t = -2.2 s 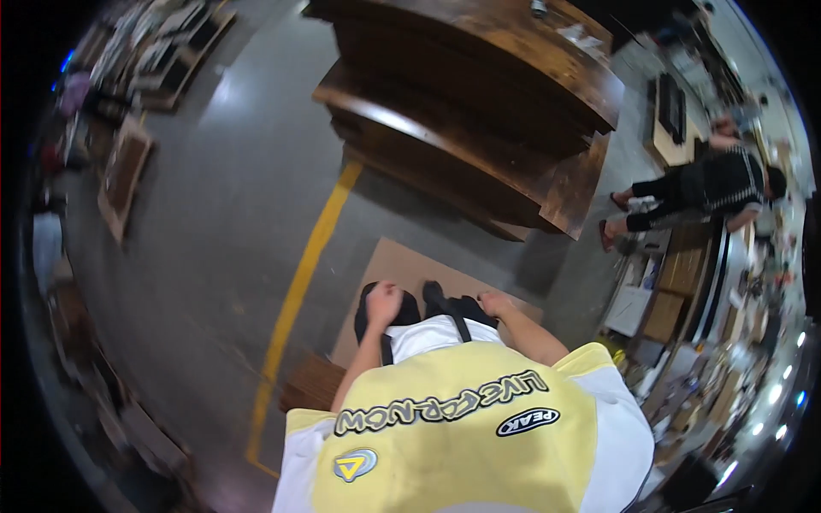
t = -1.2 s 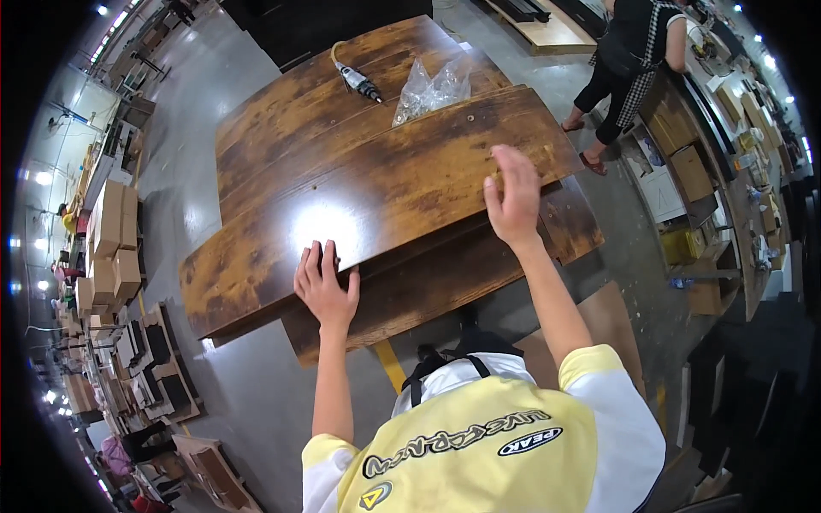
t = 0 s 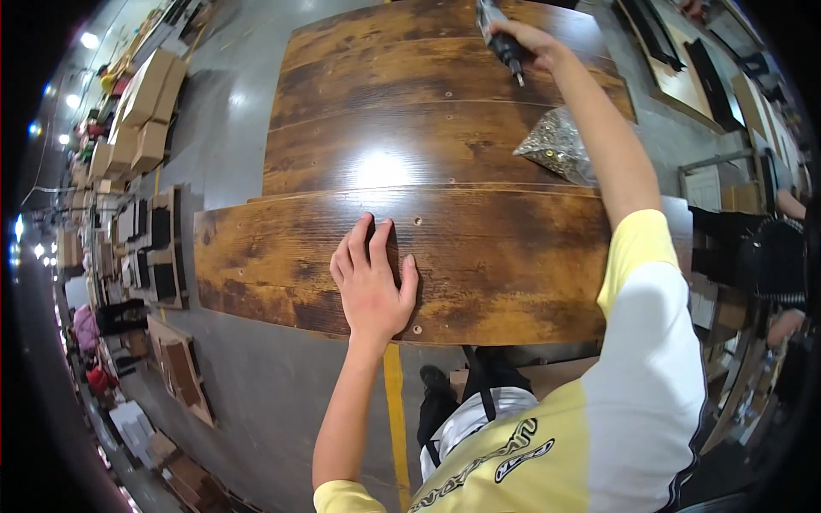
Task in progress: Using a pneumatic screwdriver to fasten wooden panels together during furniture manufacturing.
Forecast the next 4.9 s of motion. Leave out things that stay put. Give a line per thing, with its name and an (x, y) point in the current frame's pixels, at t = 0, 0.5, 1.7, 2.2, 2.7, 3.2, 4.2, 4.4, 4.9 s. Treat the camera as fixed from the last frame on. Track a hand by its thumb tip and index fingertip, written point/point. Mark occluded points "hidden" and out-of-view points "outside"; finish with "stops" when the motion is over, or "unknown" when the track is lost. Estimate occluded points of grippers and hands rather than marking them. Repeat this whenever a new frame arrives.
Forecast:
silver pneumatic screwdriver: (498, 35) (771, 331) (692, 316) (665, 278) stops
clear plastic bag of screws: (559, 147) (559, 147) (559, 147) (588, 164) (591, 164) (582, 164) (555, 151) stops
left hand: (404, 259)/(385, 223) (414, 251)/(397, 217) (697, 262)/(687, 264) (600, 153)/(578, 147) (605, 155)/(601, 143) (601, 167)/(614, 159) (580, 164)/(587, 133) (575, 173)/(581, 145) (581, 169)/(584, 155)
right hand: (486, 28)/(489, 38) (795, 354)/(794, 281) (721, 311)/(719, 284) (693, 269)/(684, 241) stops

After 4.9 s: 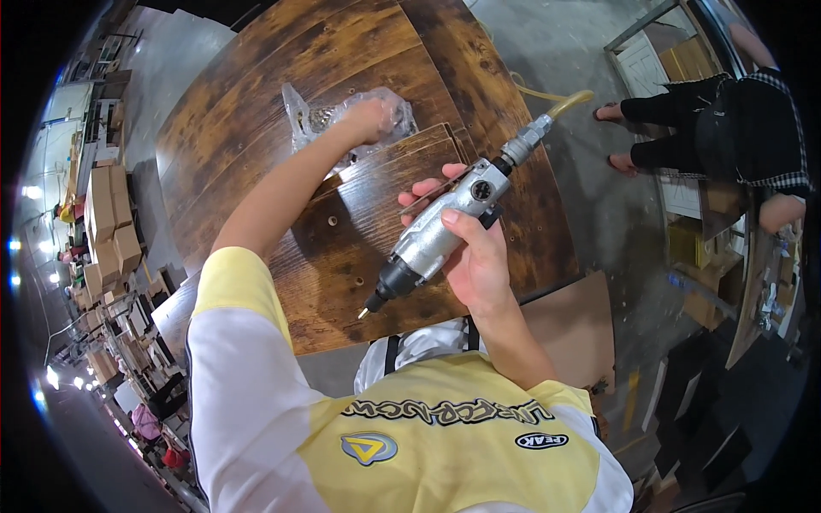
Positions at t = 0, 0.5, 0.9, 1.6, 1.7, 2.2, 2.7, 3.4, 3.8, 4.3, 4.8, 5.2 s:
silver pneumatic screwdriver: (441, 227) (444, 230) (446, 229) (451, 227) (460, 228) (509, 235) (520, 281) (489, 345) (493, 383) (432, 339) (363, 309) (370, 305)
clear plastic bag of screws: (357, 124) (352, 120) (346, 123) (349, 125) (348, 122) (326, 133) stops
handful of brass screws: hidden hidden hidden hidden hidden (297, 254) (392, 365) (396, 359) (404, 365) (410, 301) (381, 368) (381, 371)
left hand: (390, 124)/(392, 106) (379, 91)/(371, 89) (364, 74)/(355, 88) (363, 73)/(365, 90) (357, 75)/(358, 90) (291, 235)/(299, 260) (387, 338)/(398, 374) (378, 333)/(401, 364) (382, 338)/(408, 369) (399, 273)/(408, 303) (373, 345)/(385, 362) (377, 351)/(386, 365)

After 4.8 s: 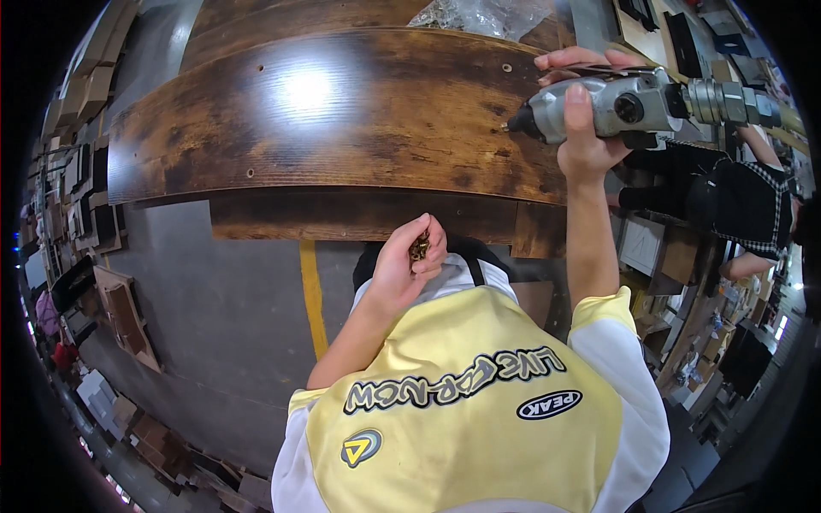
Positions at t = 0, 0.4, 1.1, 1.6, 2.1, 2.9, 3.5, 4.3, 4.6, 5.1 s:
silver pneumatic screwdriver: (603, 108) (594, 113) (607, 192) (625, 203) (618, 196) (654, 142) (596, 33) (604, 39) (531, 201) (256, 243)
handful of brass screws: (419, 246) (419, 249) (448, 258) (484, 237) (469, 237) hidden hidden (361, 273) (290, 256) (238, 270)
left hand: (422, 216)/(430, 239) (427, 222)/(432, 243) (477, 274)/(457, 257) (499, 248)/(476, 236) (490, 245)/(473, 232) (520, 133)/(510, 122) (401, 134)/(407, 160) (359, 248)/(367, 267) (309, 259)/(316, 265) (240, 279)/(234, 267)
right hand: (570, 84)/(611, 55) (556, 92)/(597, 69) (660, 182)/(650, 134) (652, 198)/(650, 143) (657, 190)/(656, 141) (655, 117)/(694, 105) (561, 10)/outside (591, 9)/(629, 1) (595, 193)/(595, 132) (244, 239)/(273, 160)

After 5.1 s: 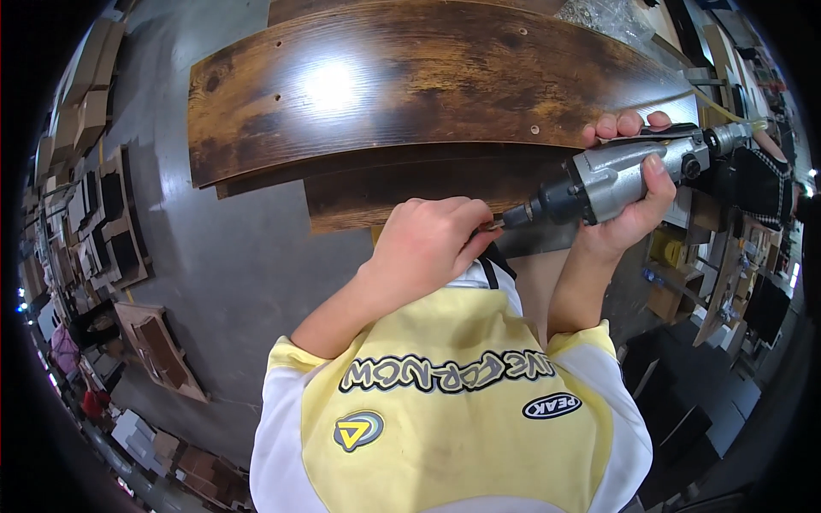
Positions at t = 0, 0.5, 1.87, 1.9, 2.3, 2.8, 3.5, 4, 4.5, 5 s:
silver pneumatic screwdriver: (618, 176) (621, 204) (625, 121) (623, 120) (608, 130) (646, 184) (672, 179) (670, 197) (669, 176) (631, 87)
handful of brass screws: (488, 227) (494, 248) hidden hidden hidden (491, 228) (535, 213) (518, 200) (524, 166) hidden
left hand: (493, 236)/(480, 225) (496, 255)/(490, 243) (445, 173)/(447, 188) (430, 182)/(435, 206) (422, 210)/(427, 235) (514, 240)/(491, 228) (538, 178)/(560, 216) (519, 167)/(558, 172) (513, 138)/(550, 142) (521, 116)/(537, 131)
right hand: (661, 166)/(656, 116) (636, 203)/(645, 141) (592, 101)/(632, 68) (593, 103)/(633, 70) (572, 107)/(615, 81) (685, 187)/(683, 128) (691, 179)/(696, 130) (694, 210)/(720, 163) (675, 184)/(712, 149) (602, 76)/(634, 41)

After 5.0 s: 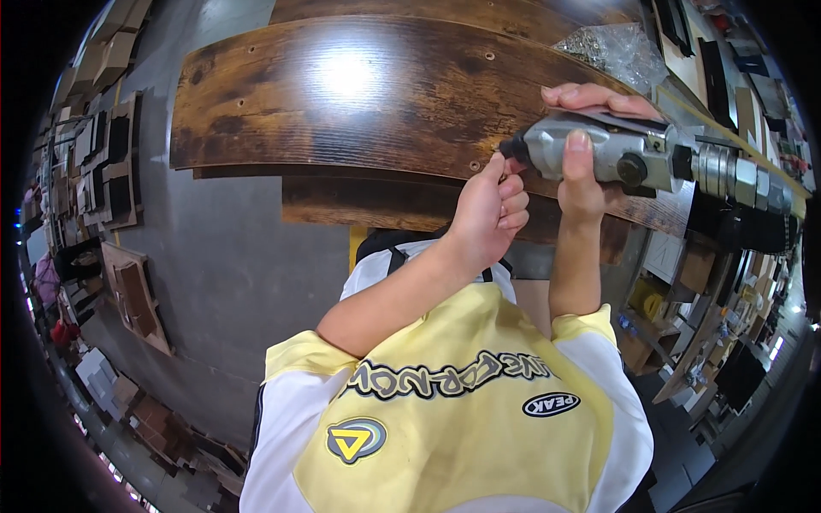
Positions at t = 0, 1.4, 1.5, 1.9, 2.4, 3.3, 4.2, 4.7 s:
silver pneumatic screwdriver: (603, 151) (551, 10) (583, 8) (430, 195) (211, 202) (194, 233) (216, 113) (220, 77)
handful of brass screws: hidden hidden hidden (337, 244) (244, 232) hidden hidden (220, 215)
left hand: (497, 154)/(509, 173) (390, 253)/(395, 267) (382, 257)/(386, 272) (347, 240)/(331, 244) (244, 235)/(233, 231) (258, 209)/(245, 206) (275, 126)/(274, 117) (222, 197)/(234, 206)
right hand: (570, 135)/(622, 98) outside outside (467, 178)/(475, 83) (193, 198)/(213, 122) (184, 226)/(198, 178) (211, 91)/(213, 50) (217, 61)/(217, 29)

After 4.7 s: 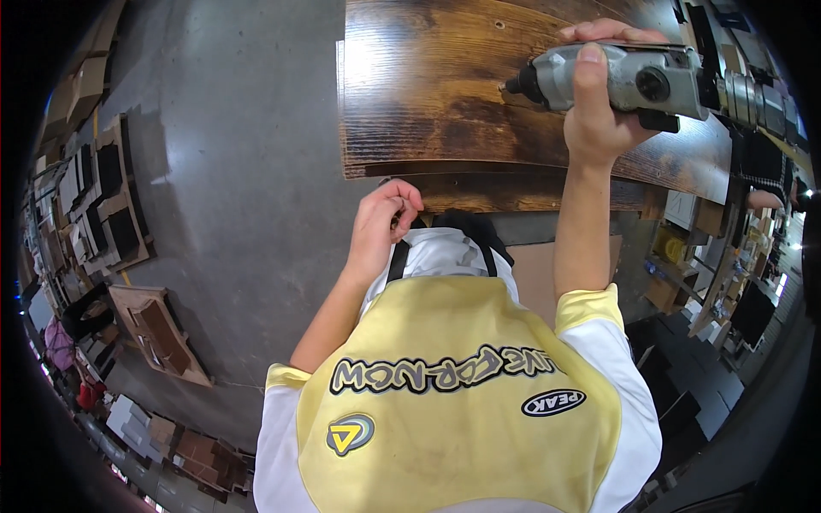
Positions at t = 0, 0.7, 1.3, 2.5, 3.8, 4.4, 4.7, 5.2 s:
silver pneumatic screwdriver: (609, 80) (613, 89) (616, 85) (639, 176) (623, 30) outside outside (715, 162)
handful of brass screws: (396, 218) (404, 211) (412, 204) (489, 204) hidden (409, 231) (415, 221) hidden
left hand: (399, 196)/(418, 205) (415, 203)/(414, 228) (441, 188)/(438, 215) (501, 215)/(495, 202) (486, 85)/(480, 71) (416, 213)/(416, 227) (421, 204)/(427, 210) (465, 132)/(455, 180)
right hand: (587, 51)/(626, 33) (599, 56)/(637, 33) (601, 53)/(637, 29) (680, 166)/(683, 117) outside outside outside (753, 162)/(748, 101)

